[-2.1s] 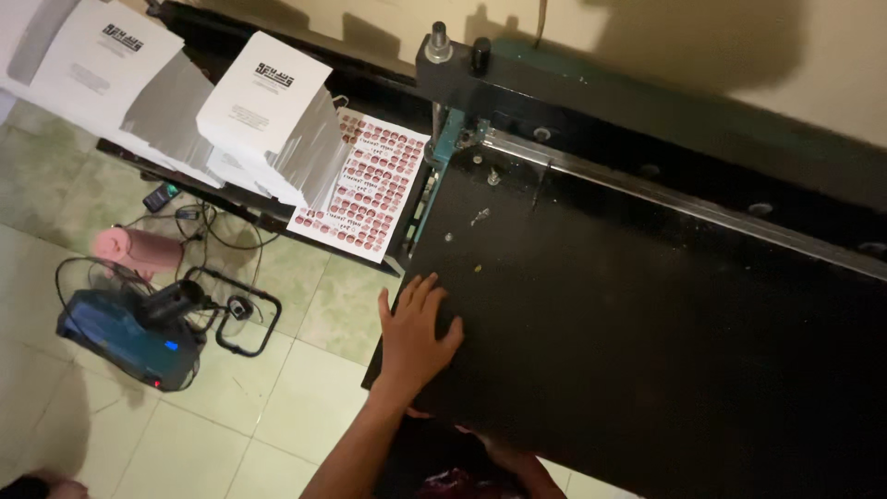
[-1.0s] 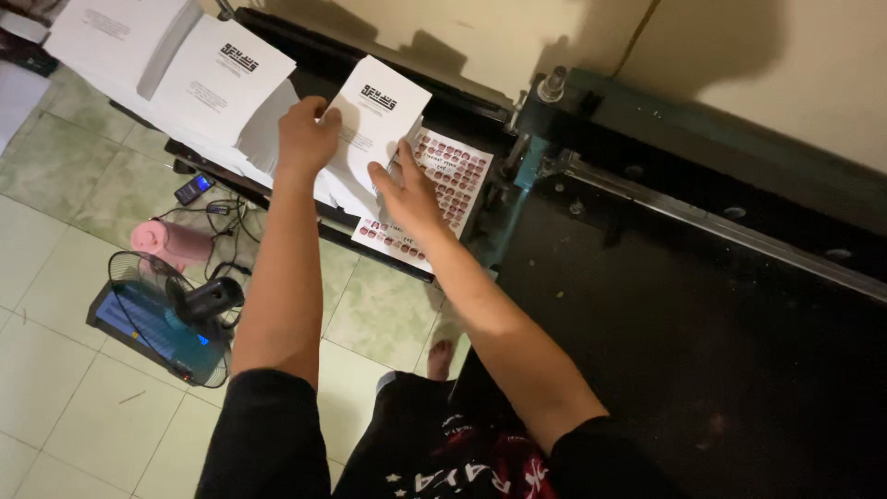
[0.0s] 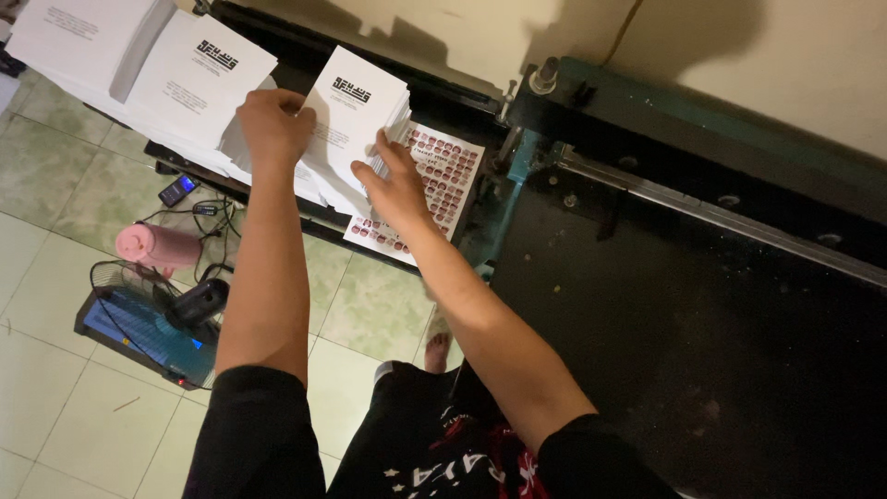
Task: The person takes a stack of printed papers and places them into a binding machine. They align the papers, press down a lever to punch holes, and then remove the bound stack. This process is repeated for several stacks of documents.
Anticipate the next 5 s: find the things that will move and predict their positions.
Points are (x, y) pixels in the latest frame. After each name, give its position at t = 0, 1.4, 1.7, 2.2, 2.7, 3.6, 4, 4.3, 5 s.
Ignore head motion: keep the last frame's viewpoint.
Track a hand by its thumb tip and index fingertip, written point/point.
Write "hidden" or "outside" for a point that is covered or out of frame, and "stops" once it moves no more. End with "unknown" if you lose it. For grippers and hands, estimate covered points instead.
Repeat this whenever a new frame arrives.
paper stack with black logo title page: (351, 108) (333, 95) (372, 115) (657, 319) (675, 337) (675, 332) (680, 319) (683, 285) (661, 229)
left hand: (307, 111)/(309, 106) (283, 110)/(291, 86) (336, 152)/(336, 140) (643, 334)/(648, 298) (666, 345)/(666, 332) (650, 333)/(654, 325) (657, 333)/(661, 321) (659, 307)/(660, 300) (632, 286)/(649, 267)
right hand: (354, 162)/(378, 130) (370, 155)/(400, 117) (428, 187)/(464, 138) (633, 338)/(658, 318) (655, 347)/(668, 336) (670, 348)/(670, 341) (671, 343)/(682, 323) (693, 328)/(710, 298) (660, 260)/(678, 239)

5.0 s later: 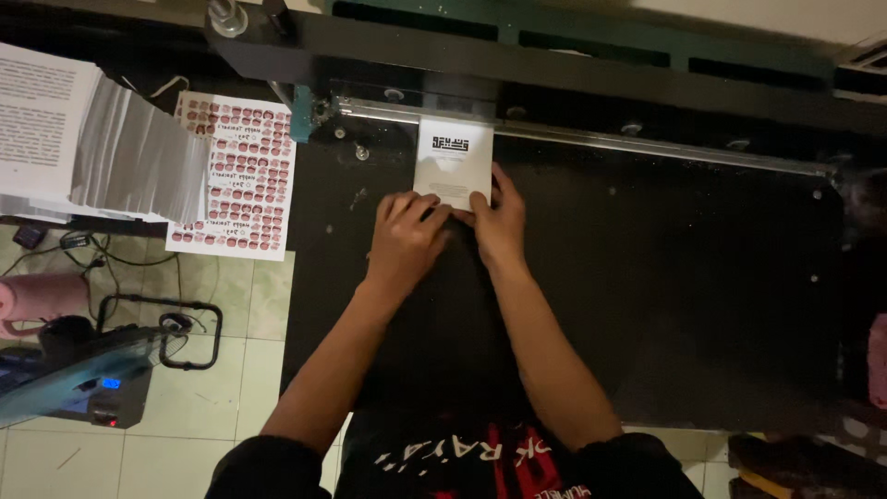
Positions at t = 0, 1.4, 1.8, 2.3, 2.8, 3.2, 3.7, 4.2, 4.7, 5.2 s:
paper stack with black logo title page: (453, 162) (454, 165) (453, 165) (451, 165) (452, 164) (450, 161) (454, 157) (480, 212) (528, 254) (545, 253)
left hand: (445, 231)/(449, 209) (442, 215)/(437, 196) (440, 217)/(436, 197) (441, 215)/(436, 195) (441, 217)/(437, 194) (442, 217)/(436, 194) (445, 205)/(440, 203) (458, 235)/(423, 208) (523, 267)/(526, 247) (543, 267)/(539, 254)
right hand: (473, 193)/(494, 165) (488, 177)/(494, 161) (490, 163)/(489, 136) (487, 164)/(489, 134) (492, 169)/(493, 136) (498, 174)/(504, 143) (487, 197)/(491, 194) (507, 246)/(517, 229) (547, 270)/(555, 261) (567, 278)/(568, 269)

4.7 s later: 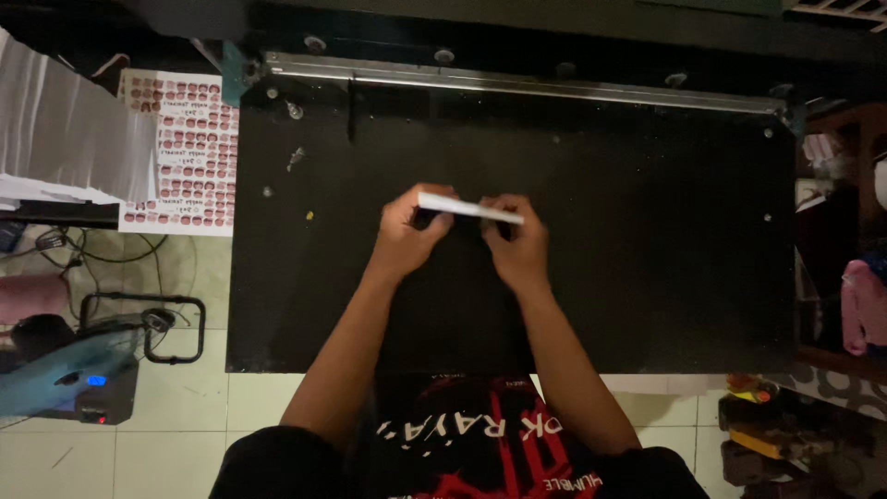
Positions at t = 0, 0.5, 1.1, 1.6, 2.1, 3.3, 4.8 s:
paper stack with black logo title page: (470, 209) (491, 209) (662, 223) (708, 197) stops
stack of printed text pages: hidden hidden hidden hidden hidden outside (415, 215)
left hand: (454, 216)/(454, 194) (477, 216)/(473, 204) (667, 208)/(664, 165) (589, 205)/(581, 183) (456, 245)/(450, 207) outside (381, 224)/(385, 193)
right hand: (485, 221)/(491, 211) (510, 231)/(511, 221) (690, 267)/(687, 250) (723, 224)/(729, 224) (704, 265)/(706, 267) outside (437, 236)/(441, 221)

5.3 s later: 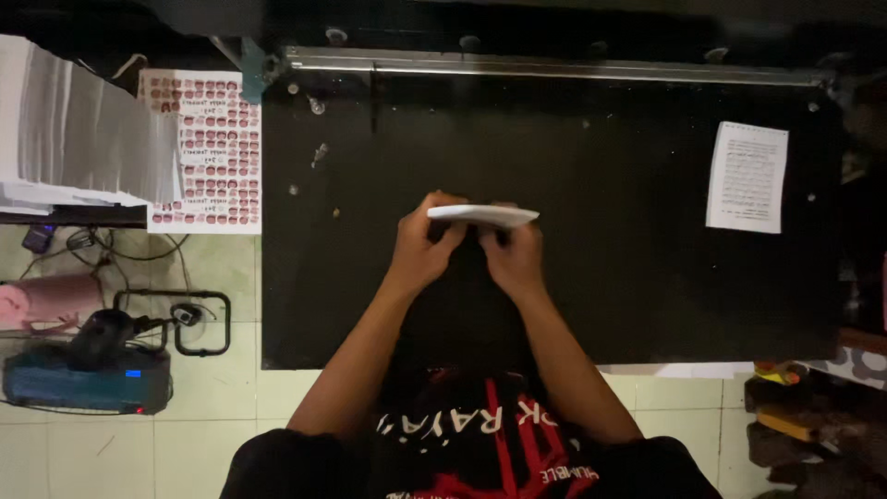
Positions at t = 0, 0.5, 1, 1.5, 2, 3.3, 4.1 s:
stack of printed text pages: (482, 215) (463, 157) (412, 113) (412, 110) (411, 110) (613, 171) (766, 172)
left hand: (466, 222)/(462, 211) (451, 173)/(453, 162) (409, 169)/(414, 158) (410, 157)/(410, 150) (410, 156)/(410, 149) (587, 197)/(587, 177) (578, 189)/(571, 183)
right hand: (488, 227)/(491, 216) (491, 209)/(509, 175) (433, 153)/(452, 126) (434, 145)/(453, 116) (435, 145)/(451, 115) (608, 241)/(636, 218) (735, 222)/(741, 203)

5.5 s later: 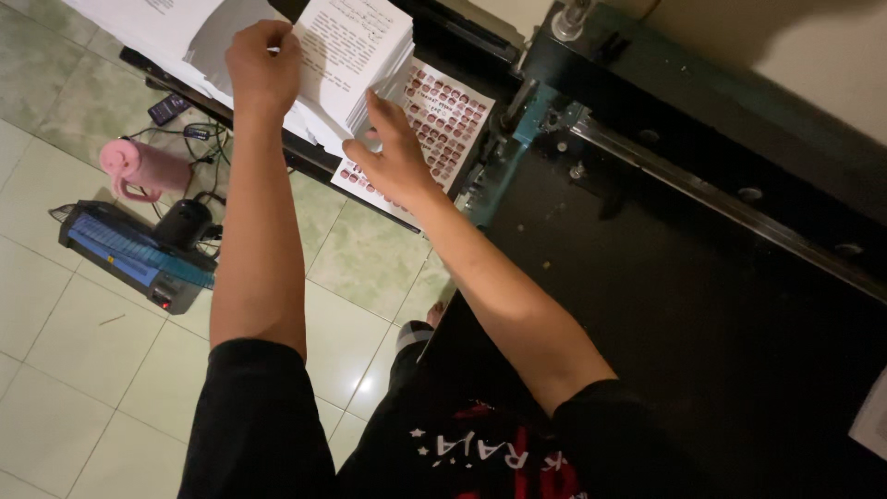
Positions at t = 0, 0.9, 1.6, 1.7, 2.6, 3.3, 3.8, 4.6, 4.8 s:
stack of printed text pages with Arabic lines: (349, 53) (344, 44) (495, 131) (553, 180) (632, 293) (662, 261) (638, 213) (652, 212) (646, 210)
left hand: (288, 36)/(297, 31) (284, 56)/(287, 39) (473, 164)/(473, 119) (525, 196)/(532, 168) (628, 283)/(626, 278) (653, 278)/(657, 268) (616, 259)/(621, 253) (648, 257)/(675, 173) (642, 259)/(665, 168)
right hand: (349, 140)/(368, 89) (344, 142)/(368, 91) (504, 171)/(524, 125) (556, 214)/(580, 175) (634, 301)/(639, 294) (678, 314)/(712, 292) (659, 255)/(684, 234) (664, 243)/(691, 220) (662, 242)/(689, 219)

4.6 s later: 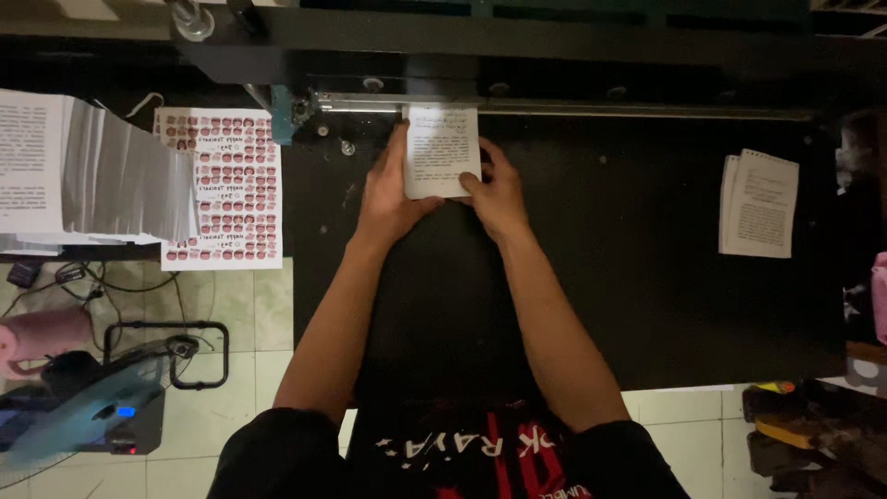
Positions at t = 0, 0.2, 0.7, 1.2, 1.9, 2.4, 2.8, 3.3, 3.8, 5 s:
stack of printed text pages with Arabic lines: (443, 150) (440, 150) (442, 148) (474, 178) (734, 213) (748, 202) (746, 217) stops
stack of printed text pages: (31, 161) (31, 161) (31, 161) (31, 161) (31, 161) (31, 161) (31, 161) (31, 161) (23, 154) (6, 144)
left hand: (441, 200)/(406, 113) (442, 202)/(400, 111) (446, 202)/(404, 114) (445, 207)/(415, 186) (673, 231)/(650, 217) (642, 217)/(625, 206) (532, 204)/(531, 198) (107, 170)/(127, 188) outside outside
right hand: (460, 175)/(479, 139) (459, 175)/(477, 139) (461, 175)/(478, 138) (505, 221)/(529, 177) (741, 263)/(766, 253) (748, 256)/(751, 233) (666, 237)/(668, 226) (260, 224)/(249, 211) (74, 247)/(73, 174) (64, 250)/(56, 169)

